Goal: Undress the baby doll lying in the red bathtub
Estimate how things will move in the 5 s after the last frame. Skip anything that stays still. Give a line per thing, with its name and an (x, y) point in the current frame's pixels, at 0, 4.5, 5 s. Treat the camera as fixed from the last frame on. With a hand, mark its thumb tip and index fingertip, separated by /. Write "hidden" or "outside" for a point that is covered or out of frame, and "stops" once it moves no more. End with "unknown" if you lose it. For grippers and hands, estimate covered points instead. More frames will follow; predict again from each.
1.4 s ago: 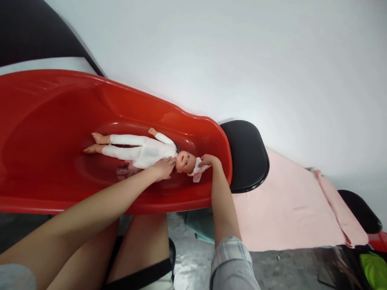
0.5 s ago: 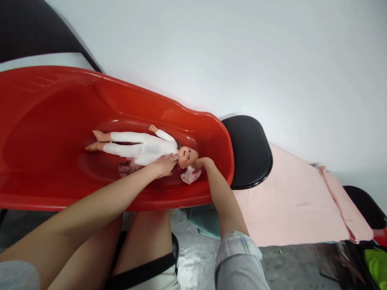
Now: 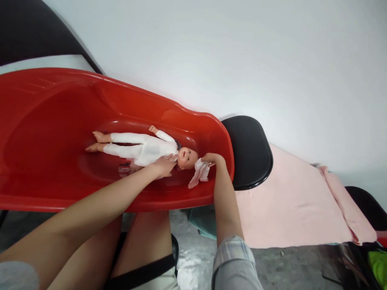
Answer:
small pale pink washcloth: (200, 172) hidden (167, 162)
right hand: (201, 159)/(201, 162) (186, 158)/(187, 144) (179, 170)/(185, 145)

